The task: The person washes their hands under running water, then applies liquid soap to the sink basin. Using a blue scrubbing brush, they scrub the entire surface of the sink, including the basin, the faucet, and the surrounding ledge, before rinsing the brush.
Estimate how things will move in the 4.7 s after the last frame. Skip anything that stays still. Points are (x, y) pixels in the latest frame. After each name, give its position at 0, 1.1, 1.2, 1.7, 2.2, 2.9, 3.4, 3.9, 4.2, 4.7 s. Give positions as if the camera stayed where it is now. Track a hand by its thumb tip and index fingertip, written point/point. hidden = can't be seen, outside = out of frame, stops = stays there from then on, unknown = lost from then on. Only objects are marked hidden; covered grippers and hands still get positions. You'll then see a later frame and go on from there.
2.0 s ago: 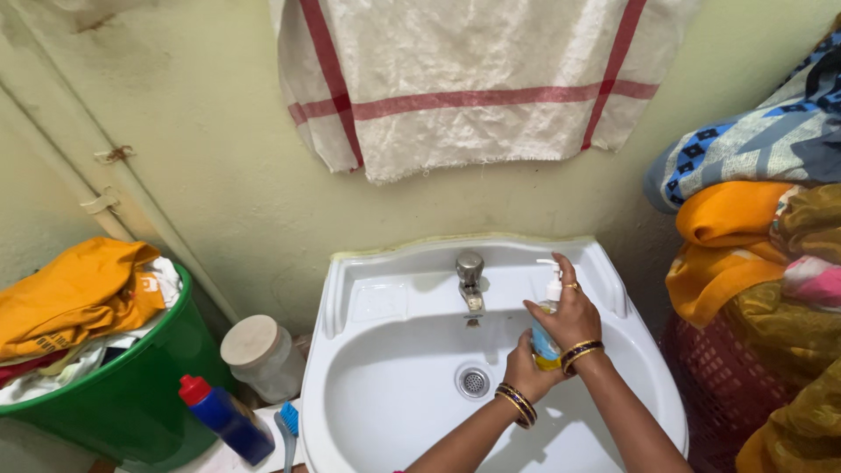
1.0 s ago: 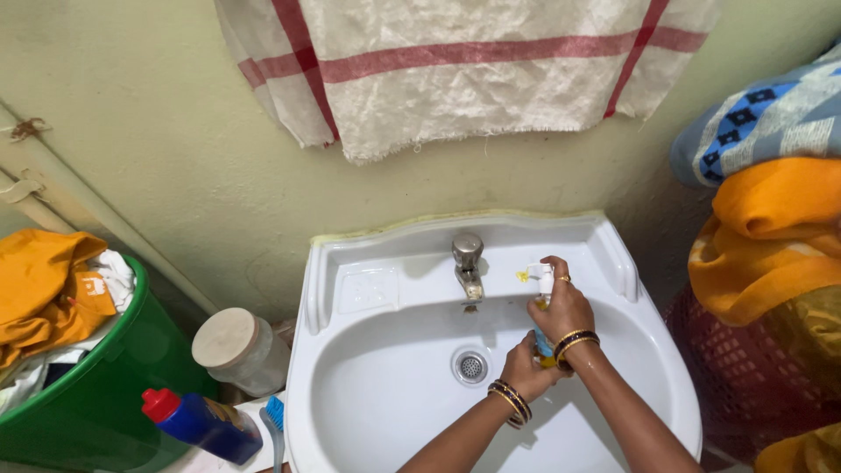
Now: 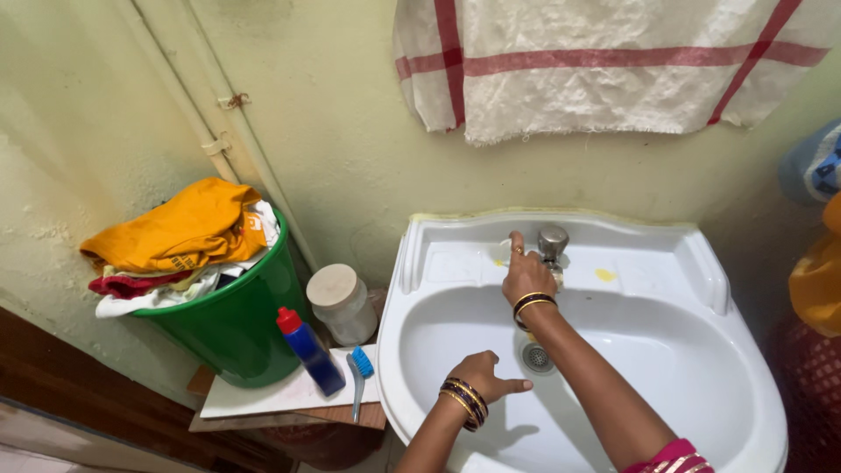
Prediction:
yellow liquid soap pump bottle: (524, 297) (544, 336) (537, 337) (243, 381) (255, 387) (268, 383) stops
blue scrubbing brush with grey handle: (360, 373) (360, 373) (360, 373) (360, 373) (360, 373) (343, 381) (464, 314) (622, 275) (596, 272) (628, 267)
left hand: (530, 390)/(488, 360) (575, 376)/(515, 308) (568, 374)/(516, 301) (290, 366)/(208, 375) (289, 380)/(234, 387) (349, 410)/(338, 415) (462, 372)/(471, 377) (549, 322)/(545, 319) (541, 330)/(534, 324) (534, 331)/(527, 328)
right hand: (518, 274)/(517, 231) (519, 314)/(550, 257) (510, 321)/(541, 259) (528, 357)/(557, 276) (531, 357)/(547, 280) (529, 368)/(540, 289) (537, 346)/(524, 325) (621, 282)/(632, 263) (600, 276)/(602, 261) (622, 268)/(629, 256)

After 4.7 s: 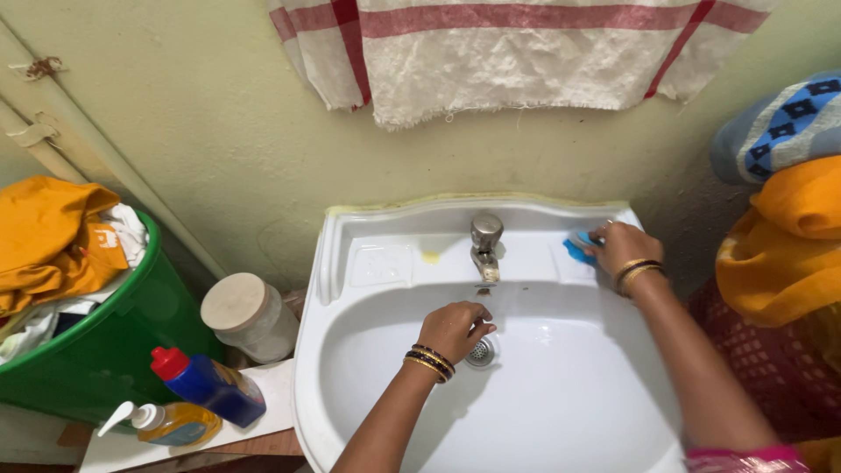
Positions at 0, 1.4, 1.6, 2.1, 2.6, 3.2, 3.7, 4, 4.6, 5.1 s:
blue scrubbing brush with grey handle: (586, 248) (583, 237) (535, 263) (530, 246) (548, 249) (551, 287) (443, 244) (396, 261) (403, 257) (379, 265)
left hand: (493, 329)/(485, 325) (489, 338)/(475, 335) (489, 338)/(477, 335) (486, 335)/(471, 331) (481, 332)/(466, 329) (464, 313)/(455, 321) (368, 275)/(364, 278) (307, 274)/(300, 266) (279, 281)/(280, 274) (281, 293)/(292, 277)
right hand: (581, 251)/(586, 237) (575, 235)/(589, 230) (545, 273)/(547, 256) (529, 262)/(533, 244) (552, 261)/(557, 250) (553, 298)/(556, 283) (455, 252)/(456, 247) (407, 256)/(415, 256) (414, 261)/(418, 260) (391, 276)/(390, 259)

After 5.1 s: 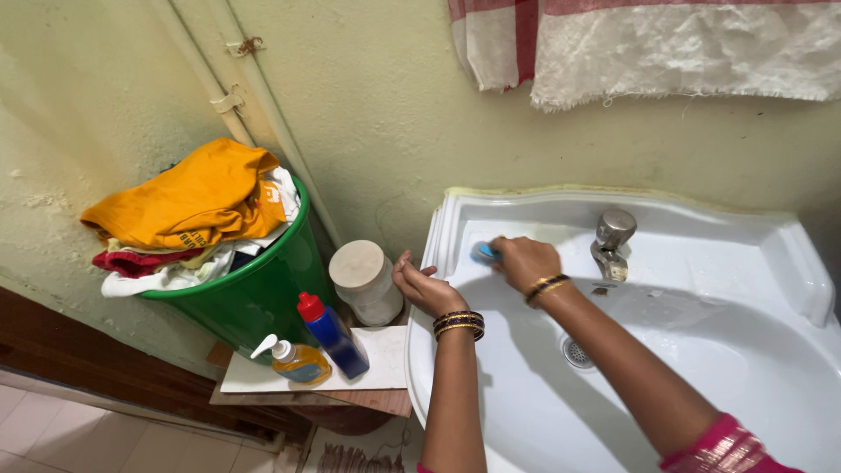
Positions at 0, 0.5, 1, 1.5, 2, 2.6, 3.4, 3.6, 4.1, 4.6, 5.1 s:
blue scrubbing brush with grey handle: (490, 254) (489, 250) (546, 284) (532, 276) (532, 302) (504, 306) (561, 328) (508, 324) (533, 328) (531, 344) (526, 330)
left hand: (399, 264)/(408, 252) (403, 261)/(411, 252) (408, 260)/(415, 250) (406, 261)/(411, 249) (412, 257)/(416, 249) (416, 257)/(422, 248) (419, 256)/(424, 247) (425, 252)/(429, 243) (447, 246)/(450, 240) (451, 363)/(445, 341) (443, 378)/(436, 332)
right hand: (497, 267)/(498, 251) (498, 261)/(498, 248) (550, 299)/(553, 301) (543, 293)/(534, 266) (547, 314)/(524, 303) (524, 321)/(499, 312) (576, 346)/(553, 328) (530, 338)/(519, 324) (534, 345)/(537, 354) (538, 356)/(539, 355) (541, 351)/(531, 318)

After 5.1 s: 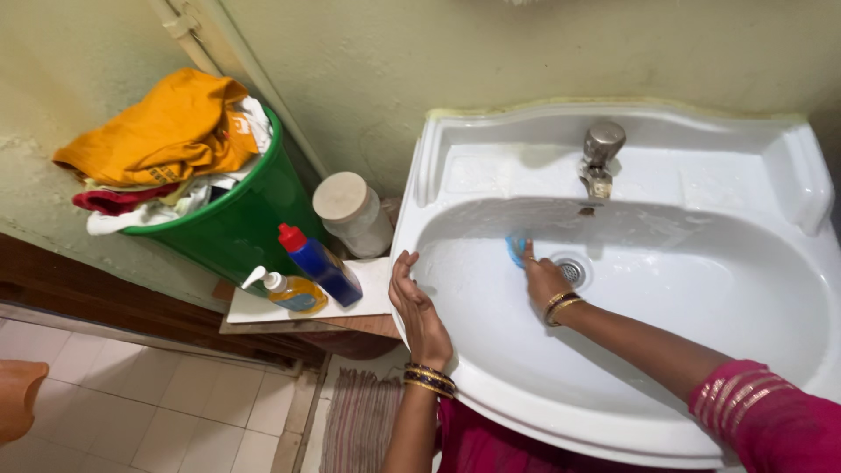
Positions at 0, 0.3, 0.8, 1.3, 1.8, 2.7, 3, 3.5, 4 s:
blue scrubbing brush with grey handle: (522, 252) (443, 306) (471, 333) (517, 324) (542, 298) (581, 259) (478, 304) (567, 293) (600, 290)
left hand: (413, 294)/(414, 254) (410, 305)/(408, 255) (404, 313)/(405, 252) (409, 303)/(412, 253) (412, 305)/(416, 255) (422, 303)/(421, 260) (423, 300)/(421, 257) stops
right hand: (536, 272)/(527, 240) (458, 326)/(452, 294) (493, 355)/(485, 339) (532, 337)/(532, 335) (558, 311)/(564, 319) (607, 273)/(585, 252) (496, 323)/(501, 325) (585, 305)/(562, 280) (626, 303)/(603, 284)

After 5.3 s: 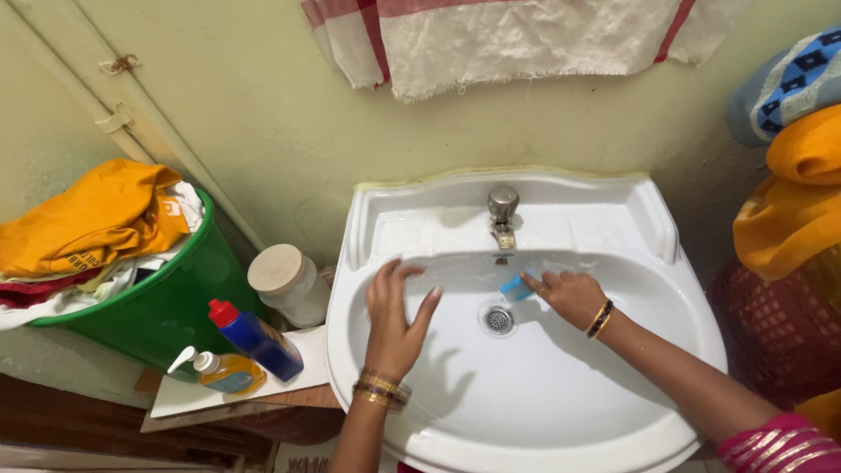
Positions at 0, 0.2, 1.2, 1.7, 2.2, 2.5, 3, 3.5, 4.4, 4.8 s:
blue scrubbing brush with grey handle: (522, 286) (502, 267) (515, 264) (530, 264) (537, 206) (618, 211) (617, 211) (576, 242) (557, 288) (528, 320)
left hand: (439, 294)/(419, 273) (461, 230)/(447, 211) (439, 223)/(429, 216) stops
right hand: (551, 290)/(523, 274) (533, 280)/(513, 263) (552, 274)/(529, 260) (548, 272)/(544, 258) (547, 213)/(550, 207) (625, 219)/(632, 223) (634, 221)/(632, 226) (587, 255)/(589, 260) (573, 288)/(561, 273) (543, 328)/(540, 329)

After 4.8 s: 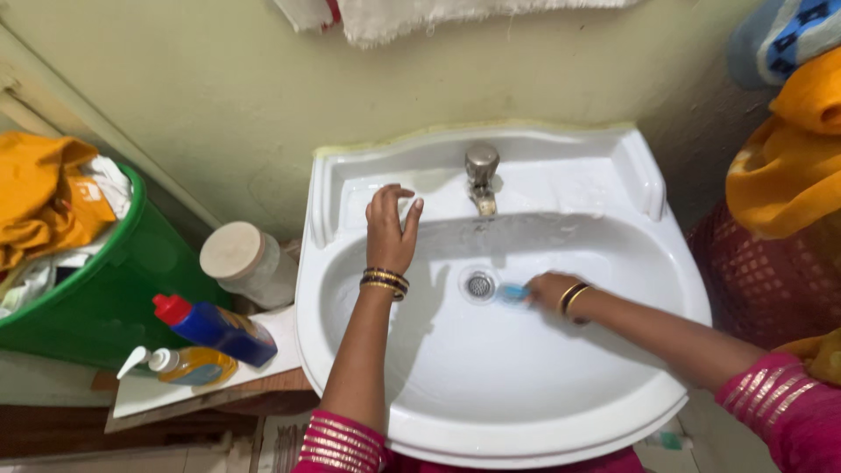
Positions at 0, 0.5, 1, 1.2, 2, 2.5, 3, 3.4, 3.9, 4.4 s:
blue scrubbing brush with grey handle: (516, 293) (544, 264) (570, 261) (520, 362) (543, 278) (538, 270) (489, 332) (527, 377) (593, 378) (548, 386)
left hand: (420, 201)/(410, 195) (422, 204)/(412, 198) (424, 205)/(414, 199) (429, 205)/(420, 210) (541, 277)/(541, 300) (536, 275)/(528, 272) (488, 335)/(481, 335) (524, 378)/(506, 375) (581, 376)/(576, 379) (396, 336)/(387, 335)
right hand: (532, 301)/(529, 301) (553, 279)/(558, 279) (582, 269)/(590, 272) (532, 373)/(536, 358) (542, 322)/(540, 303) (648, 314)/(654, 277) (644, 313)/(655, 280) (640, 314)/(647, 281) (634, 314)/(640, 282) (637, 312)/(642, 287)

